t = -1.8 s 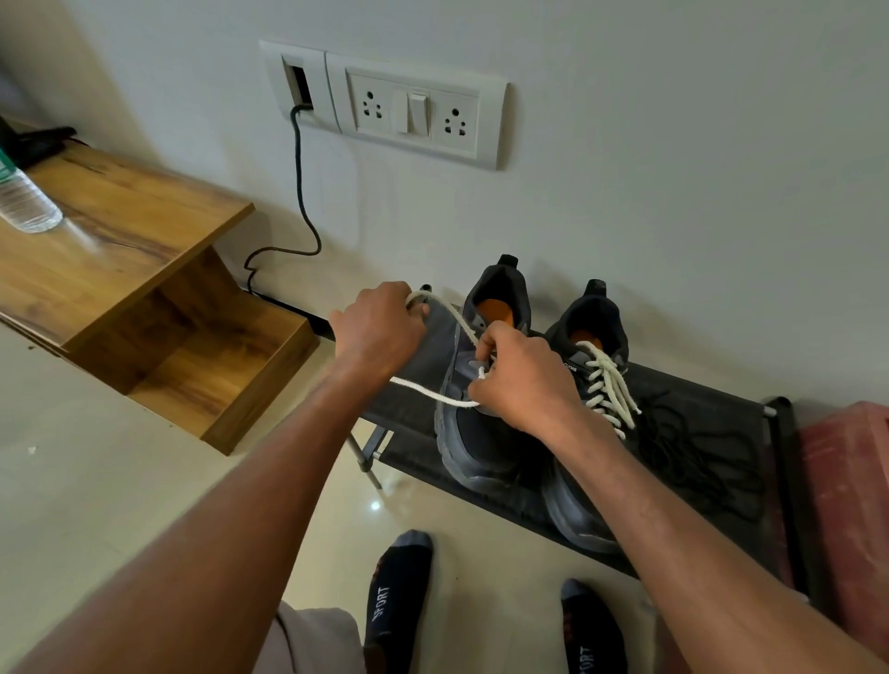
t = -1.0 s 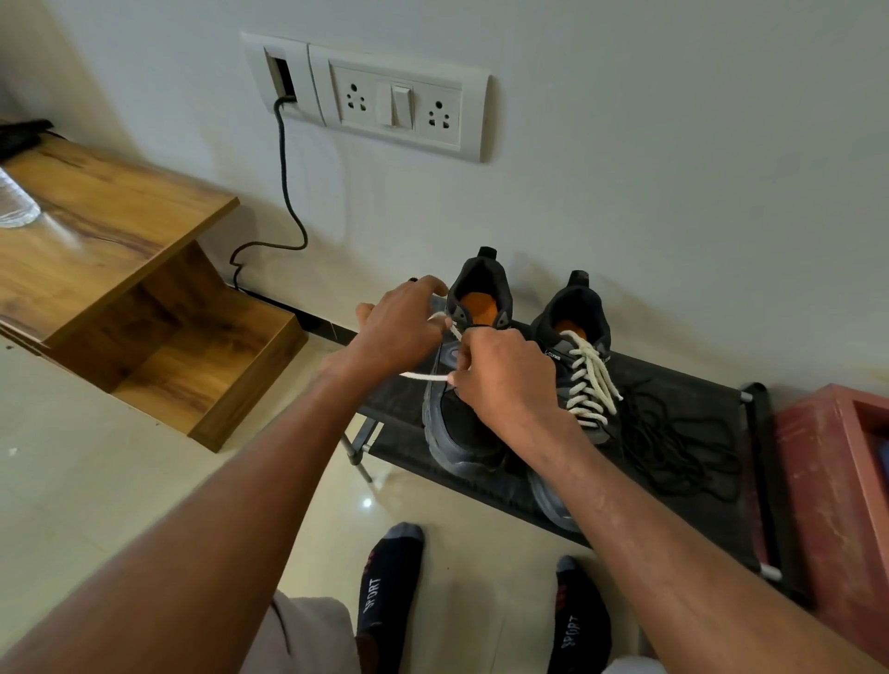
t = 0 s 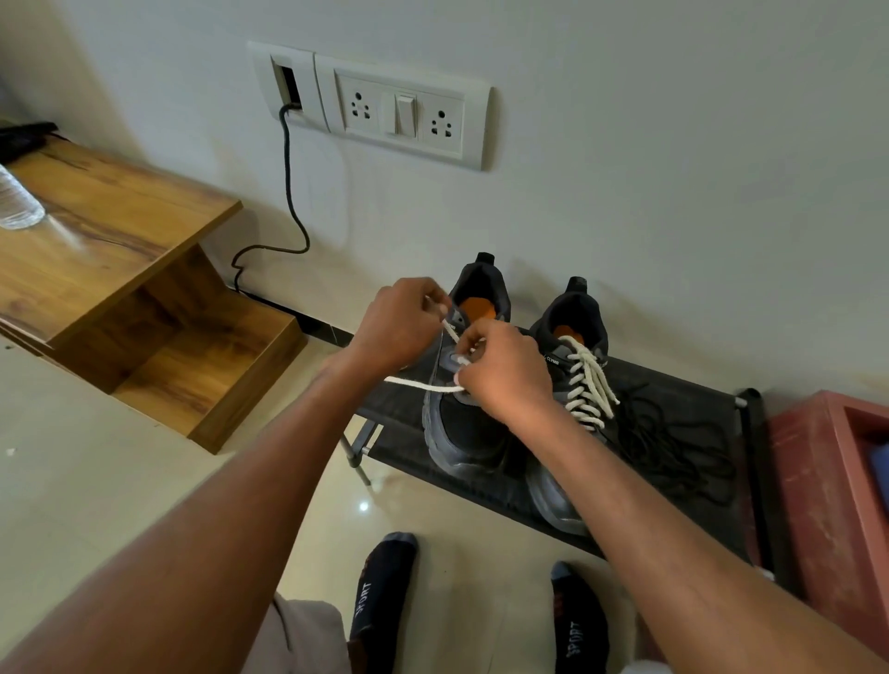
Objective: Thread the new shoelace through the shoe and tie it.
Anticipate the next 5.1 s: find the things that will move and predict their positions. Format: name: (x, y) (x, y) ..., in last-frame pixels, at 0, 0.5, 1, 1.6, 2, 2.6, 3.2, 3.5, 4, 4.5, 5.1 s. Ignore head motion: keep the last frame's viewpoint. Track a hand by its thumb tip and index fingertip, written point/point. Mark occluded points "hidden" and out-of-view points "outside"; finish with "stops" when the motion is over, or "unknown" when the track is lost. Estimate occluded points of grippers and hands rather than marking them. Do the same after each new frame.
white shoelace: (456, 361) (484, 359) (476, 360) (475, 362) (474, 365) (488, 371) (478, 370) (478, 371) (484, 371) (485, 372) (477, 371)
left hand: (436, 306)/(447, 309) (492, 252)/(504, 265) (419, 357)/(409, 350) (478, 326)/(469, 324) (470, 326)/(469, 332) (478, 344)/(493, 342) (480, 345)/(485, 349) (483, 346)/(489, 348) (483, 350)/(491, 353) (479, 347)/(487, 354) (487, 333)/(484, 330)
right hand: (461, 365)/(457, 354) (536, 286)/(527, 272) (541, 300)/(526, 294) (523, 322)/(503, 317) (511, 335)/(483, 307) (526, 359)/(496, 328) (527, 357)/(492, 327) (529, 360)/(493, 328) (527, 357)/(496, 326) (525, 359)/(497, 314) (513, 341)/(509, 352)

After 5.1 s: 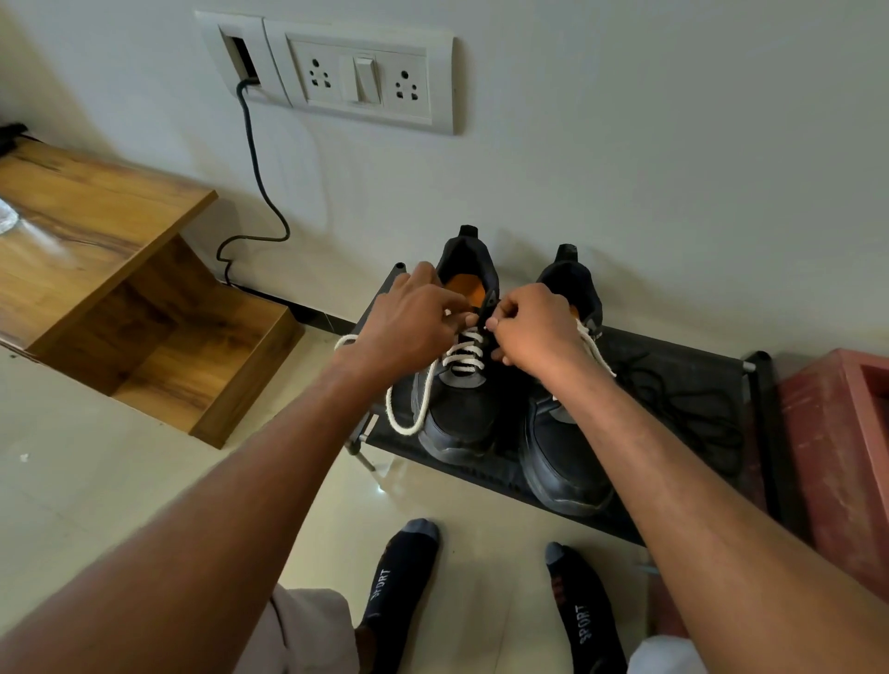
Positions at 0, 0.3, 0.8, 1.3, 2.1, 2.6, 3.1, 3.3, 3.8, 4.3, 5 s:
left hand: (471, 311)/(470, 307) (463, 300)/(473, 306) (456, 303)/(468, 302) (459, 300)/(467, 297) (459, 303)/(466, 299) (447, 289)/(452, 278) (422, 237)/(478, 277) (412, 230)/(463, 264) (416, 261)/(426, 274) (441, 269)/(446, 271) (445, 285)/(446, 291)
right hand: (500, 317)/(496, 329) (614, 230)/(606, 223) (583, 258)/(559, 245) (524, 292)/(513, 295) (529, 280)/(524, 255) (494, 317)/(480, 316) (466, 272)/(471, 269) (470, 264)/(467, 272) (546, 286)/(546, 272) (519, 291)/(512, 284) (486, 295)/(472, 290)

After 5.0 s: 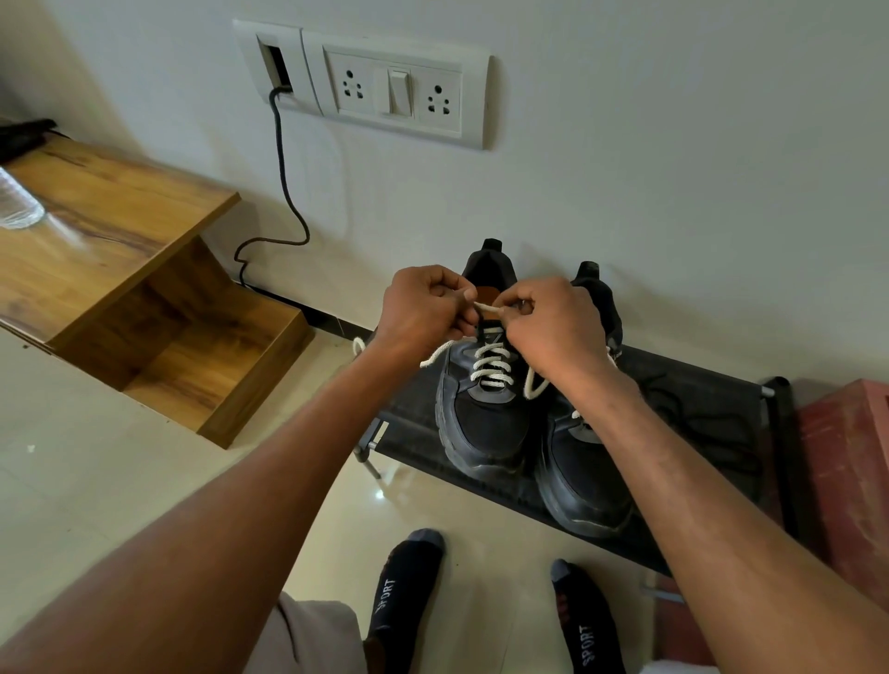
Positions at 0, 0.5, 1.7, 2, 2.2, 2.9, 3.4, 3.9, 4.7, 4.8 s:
white shoelace: (490, 354) (493, 356) (482, 357) (484, 356) (483, 346) (479, 342) (478, 345) (464, 338) (472, 354) (473, 353)
left hand: (468, 298)/(468, 303) (453, 326)/(490, 306) (463, 327)/(454, 314) (468, 324)/(458, 324) (461, 312)/(455, 314) (455, 258)/(443, 278) (458, 290)/(445, 301) (425, 251)/(417, 273) (404, 309)/(396, 318) (428, 281)/(426, 285)
right hand: (508, 309)/(494, 304) (505, 314)/(493, 309) (482, 321)/(478, 314) (477, 327)/(472, 317) (458, 358)/(489, 313) (455, 359)/(494, 304) (456, 361)/(494, 304) (458, 351)/(466, 312) (484, 310)/(478, 318) (499, 287)/(488, 300)

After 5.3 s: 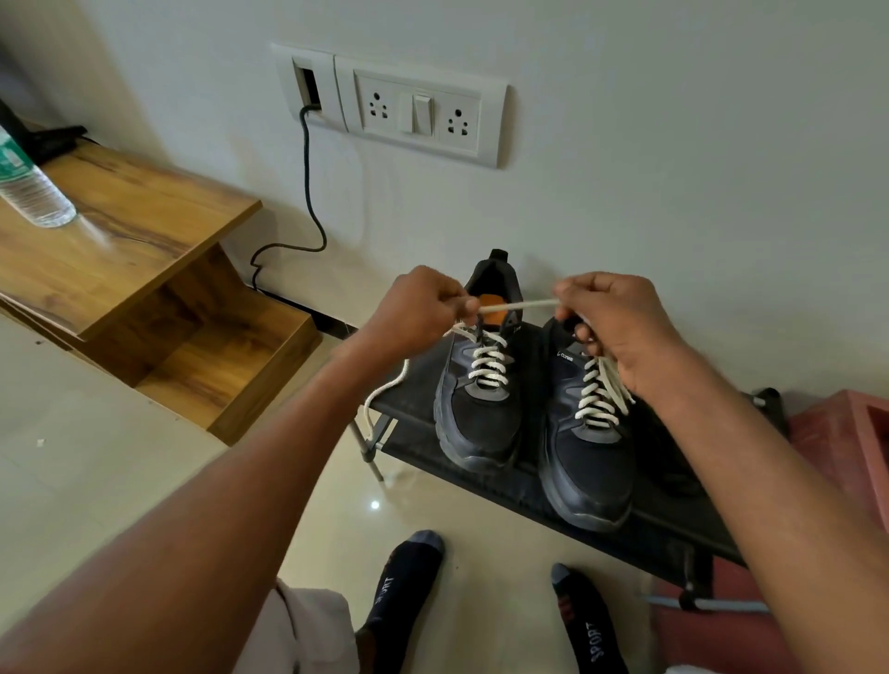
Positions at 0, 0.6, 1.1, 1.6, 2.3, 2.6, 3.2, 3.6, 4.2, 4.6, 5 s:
white shoelace: (488, 347) (487, 350) (487, 354) (493, 358) (493, 360) (493, 363) (491, 364) (489, 362) (487, 363) (491, 362) (494, 365)
left hand: (473, 303)/(468, 324) (469, 313)/(468, 316) (495, 307)/(495, 312) (492, 316)/(499, 319) (491, 330)/(507, 328) (491, 325)/(502, 329) (495, 328)/(503, 333) (493, 326)/(500, 332) (492, 327)/(498, 334) (498, 326)/(499, 329) (499, 331)/(500, 345)
right hand: (560, 289)/(557, 301) (543, 292)/(536, 295) (530, 312)/(510, 296) (534, 335)/(515, 319) (526, 331)/(510, 317) (527, 335)/(508, 316) (524, 337)/(508, 317) (521, 335)/(508, 318) (519, 336)/(506, 317) (521, 337)/(505, 315) (540, 344)/(510, 312)

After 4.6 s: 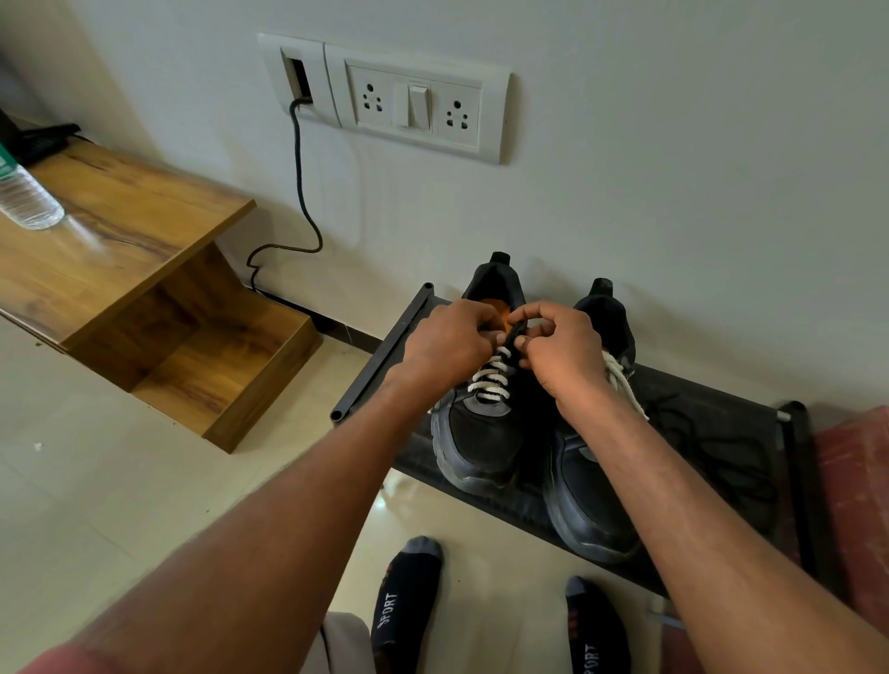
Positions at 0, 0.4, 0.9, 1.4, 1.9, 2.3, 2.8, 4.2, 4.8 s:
white shoelace: (493, 372) (497, 376) (493, 372) (491, 360) (492, 362) (491, 364) (491, 365) (498, 359) (497, 355)
left hand: (501, 335)/(502, 338) (502, 339)/(502, 355) (481, 336)/(506, 332) (475, 318)/(492, 333) (480, 320)/(495, 328) (483, 321)/(495, 327) (483, 322)/(494, 327) (467, 288)/(459, 268) (491, 289)/(496, 287)
right hand: (526, 346)/(508, 323) (546, 354)/(514, 320) (513, 344)/(516, 348) (631, 282)/(623, 271) (589, 303)/(572, 293) (518, 340)/(518, 332) (529, 339)/(524, 331) (534, 336)/(530, 313) (530, 292)/(518, 296)

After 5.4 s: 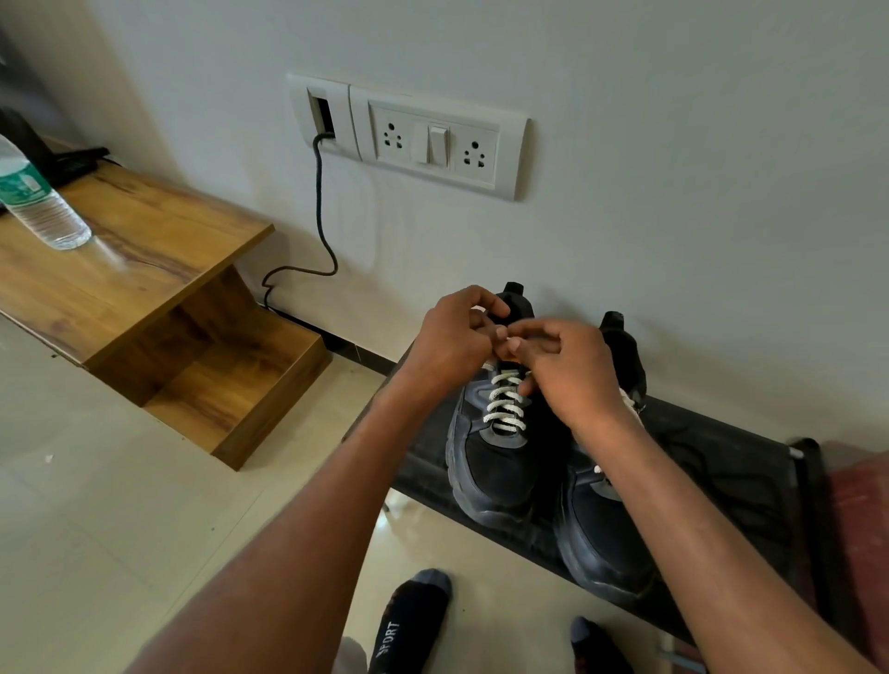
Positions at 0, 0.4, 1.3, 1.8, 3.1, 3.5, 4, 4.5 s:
white shoelace: (506, 393) (505, 393) (498, 396) (498, 398) (498, 382) (502, 384) (501, 383) (469, 371)
left hand: (501, 338)/(502, 321) (468, 359)/(501, 342) (469, 360)/(487, 335) (465, 362)/(490, 336) (460, 261)/(454, 279) (471, 285)/(473, 305) (479, 335)/(472, 349) (471, 336)/(458, 345)
right hand: (512, 340)/(510, 324) (519, 350)/(510, 352) (505, 351)/(498, 351) (502, 349)/(495, 349) (491, 397)/(521, 343) (488, 395)/(517, 344) (486, 397)/(516, 349) (477, 389)/(476, 360)

